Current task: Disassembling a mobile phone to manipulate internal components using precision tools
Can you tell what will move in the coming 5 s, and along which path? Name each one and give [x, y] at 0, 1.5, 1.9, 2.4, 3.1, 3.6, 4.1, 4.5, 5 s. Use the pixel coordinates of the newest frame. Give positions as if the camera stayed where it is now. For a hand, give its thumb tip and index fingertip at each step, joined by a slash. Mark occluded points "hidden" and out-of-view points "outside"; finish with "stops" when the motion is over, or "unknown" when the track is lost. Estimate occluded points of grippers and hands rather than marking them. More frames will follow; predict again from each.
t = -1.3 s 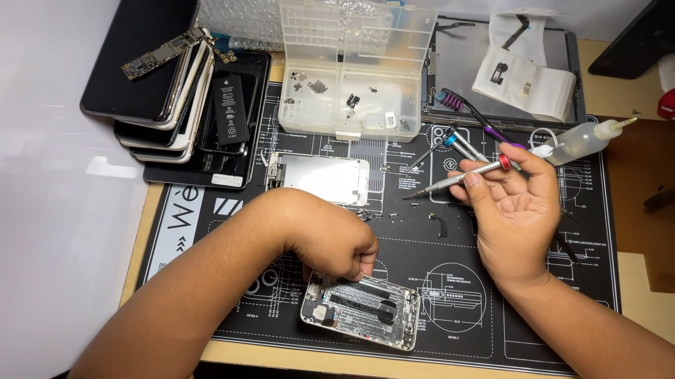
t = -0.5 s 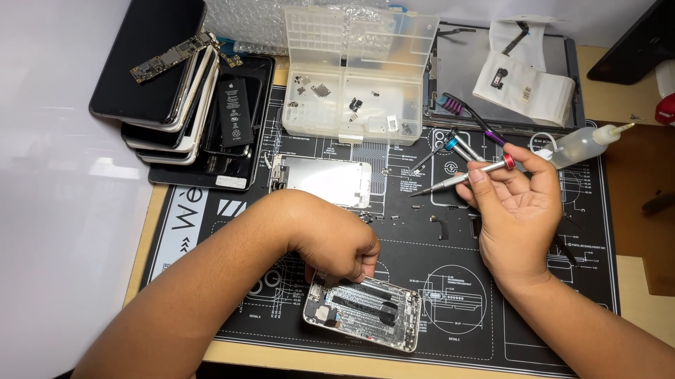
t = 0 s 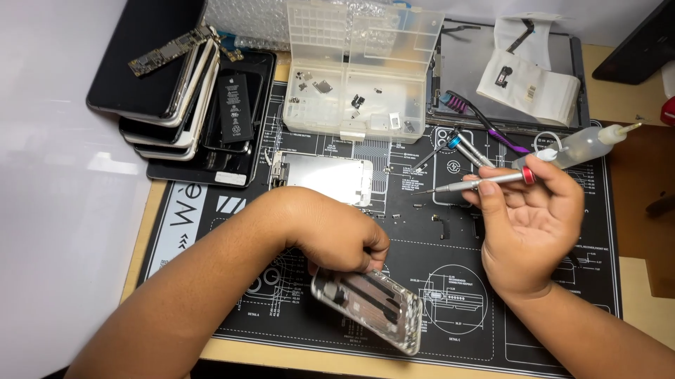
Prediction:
silver phone rear housing: [367, 306] [392, 310] [392, 310] [391, 311] [380, 302] stops
red-capped precision screwdriver: [477, 183] [429, 313] [429, 314] [423, 318] [396, 327] [400, 330] [395, 325] stops
left hand: [371, 267]/[366, 278] [358, 256]/[381, 256] [359, 256]/[382, 257] [360, 258]/[379, 260] [361, 261]/[377, 262] stops
right hand: [488, 186]/[530, 166] [432, 315]/[460, 337] [431, 315]/[456, 337] [446, 336]/[454, 348] [395, 351]/[403, 374] [409, 369]/[394, 320] [395, 363]/[399, 321] [398, 377]/[395, 339] [392, 365]/[395, 324]

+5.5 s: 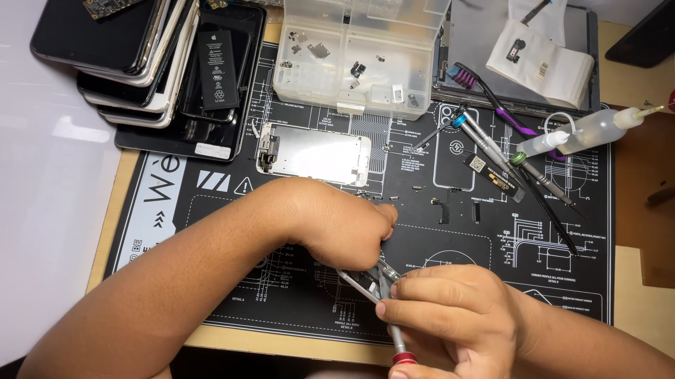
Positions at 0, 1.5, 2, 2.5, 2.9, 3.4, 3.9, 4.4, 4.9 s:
silver phone rear housing: [373, 284] [482, 81] [451, 91] [500, 161] [455, 210] [418, 279] stops
red-capped precision screwdriver: [391, 320] [554, 239] [558, 217] [572, 227] [547, 240] [467, 284] [449, 283] [494, 215] [583, 224]
left hand: [357, 246]/[369, 247] [448, 131]/[449, 107] [444, 136]/[451, 118] [472, 193]/[482, 159] [452, 96]/[455, 136] [393, 191]/[385, 194] [367, 176]/[359, 183] [360, 178]/[350, 187] [416, 181]/[407, 182]
right hand: [393, 368]/[385, 309] [532, 212]/[525, 202] [542, 168]/[557, 148] [555, 172]/[542, 171] [507, 197]/[493, 195] [447, 260]/[436, 256] [427, 257]/[427, 247] [475, 185]/[469, 184] [563, 168]/[550, 163]

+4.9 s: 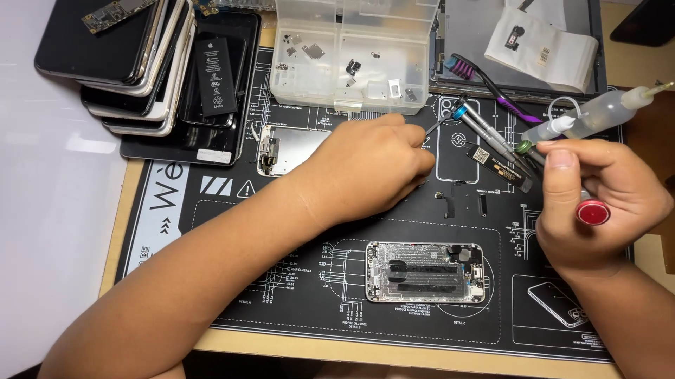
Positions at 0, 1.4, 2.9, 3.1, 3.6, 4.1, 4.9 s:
red-capped precision screwdriver: [589, 206] [477, 270] [431, 270] [427, 270] [429, 271] [530, 272] [473, 285]
left hand: [414, 172]/[405, 174] [377, 231]/[381, 224] [377, 244]/[385, 256] [377, 246]/[383, 258] [378, 244]/[387, 256] [371, 243]/[382, 255] [382, 238]/[385, 254]
right hand: [563, 149]/[550, 146] [437, 248]/[437, 237] [413, 241]/[439, 256] [410, 242]/[436, 256] [415, 243]/[436, 256] [532, 276]/[468, 255] [448, 284]/[420, 275]

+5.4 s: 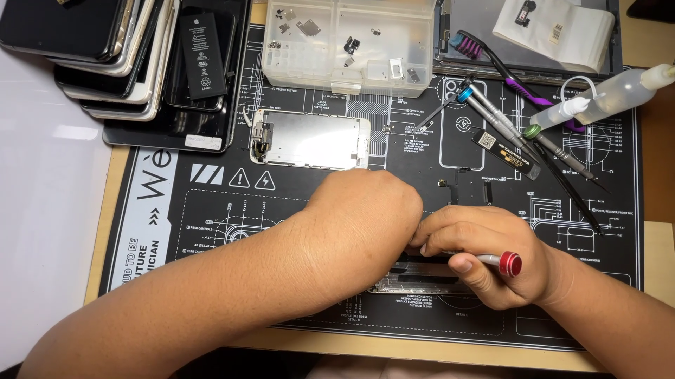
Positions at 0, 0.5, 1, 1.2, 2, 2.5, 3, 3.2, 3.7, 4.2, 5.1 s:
red-capped precision screwdriver: [485, 259] [486, 258] [482, 266] [483, 267] [486, 271] [489, 269] [488, 268] [488, 269] [486, 266] [538, 275] [506, 171]
left hand: [380, 232]/[385, 244] [381, 235]/[390, 245] [381, 234]/[386, 246] [382, 232]/[386, 244] [386, 234]/[389, 245] [381, 235]/[388, 245] [381, 234]/[384, 244] [382, 232]/[385, 242] [381, 236]/[389, 244] [385, 236]/[390, 246] [394, 231]/[401, 245]
right hand: [461, 258]/[428, 257] [460, 257]/[430, 254] [459, 267]/[429, 263] [462, 269]/[431, 264] [468, 274]/[434, 267] [467, 271]/[437, 265] [466, 271]/[437, 263] [465, 271]/[436, 263] [463, 267]/[434, 262] [525, 282]/[473, 255] [500, 178]/[483, 159]

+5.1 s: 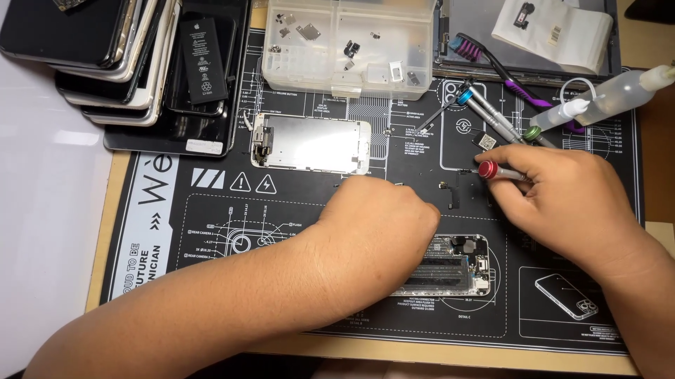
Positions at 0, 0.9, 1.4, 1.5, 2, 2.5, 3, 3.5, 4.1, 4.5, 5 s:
silver phone rear housing: [438, 266] [438, 266] [438, 266] [438, 266] [438, 266] [438, 266] [438, 266] [438, 266] [438, 266] [438, 266] [411, 292]
red-capped precision screwdriver: [506, 174] [506, 170] [522, 185] [513, 210] [436, 248] [429, 247] [430, 248] [444, 241] [436, 242] [430, 254] [434, 261]
small black flex cable: [452, 194] [452, 194] [448, 200] [442, 225] [397, 255] [397, 255] [396, 250] hidden hidden hidden hidden
left hand: [395, 234]/[402, 248] [366, 226]/[385, 229] [351, 194]/[366, 205] [349, 193]/[363, 206] [345, 223]/[347, 235] [354, 230]/[359, 239] [361, 223]/[366, 234] [374, 224]/[381, 236] [378, 224]/[384, 240] [376, 232]/[382, 248] [380, 244]/[377, 256]
right hand: [501, 180]/[483, 162] [486, 175]/[486, 177] [486, 189]/[483, 184] [476, 214]/[471, 202] [418, 253]/[419, 246] [414, 249]/[414, 241] [418, 248]/[408, 237] [429, 246]/[422, 235] [431, 245]/[429, 239] [418, 242]/[432, 246] [416, 251]/[421, 249]

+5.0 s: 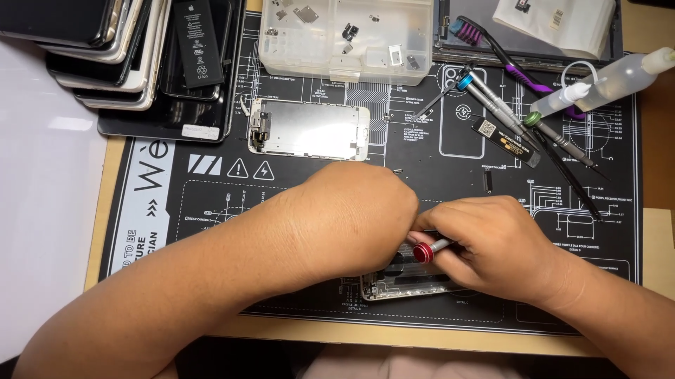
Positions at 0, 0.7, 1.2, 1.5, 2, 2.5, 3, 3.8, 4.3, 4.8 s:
silver phone rear housing: [413, 274] [420, 258] [422, 257] [420, 257] [422, 256] [422, 256] [419, 256] [417, 251] [404, 247] [407, 245]
red-capped precision screwdriver: [436, 246] [566, 126] [540, 116] [512, 113] [501, 110] [502, 110] [500, 112] [510, 257] [421, 300] [417, 297]
left hand: [381, 229]/[378, 242] [368, 238]/[373, 238] [379, 231]/[376, 230] [379, 230]/[374, 231] [378, 229]/[377, 230] [379, 230]/[376, 230] [373, 228]/[372, 234] [369, 220]/[357, 232] stops
right hand: [417, 237]/[422, 234] [551, 117]/[565, 90] [507, 118]/[630, 70] [486, 119]/[567, 66] [477, 120]/[541, 72] [482, 115]/[545, 68] [482, 115]/[545, 70] [569, 307]/[510, 238] [493, 366]/[428, 309] [433, 365]/[422, 309]

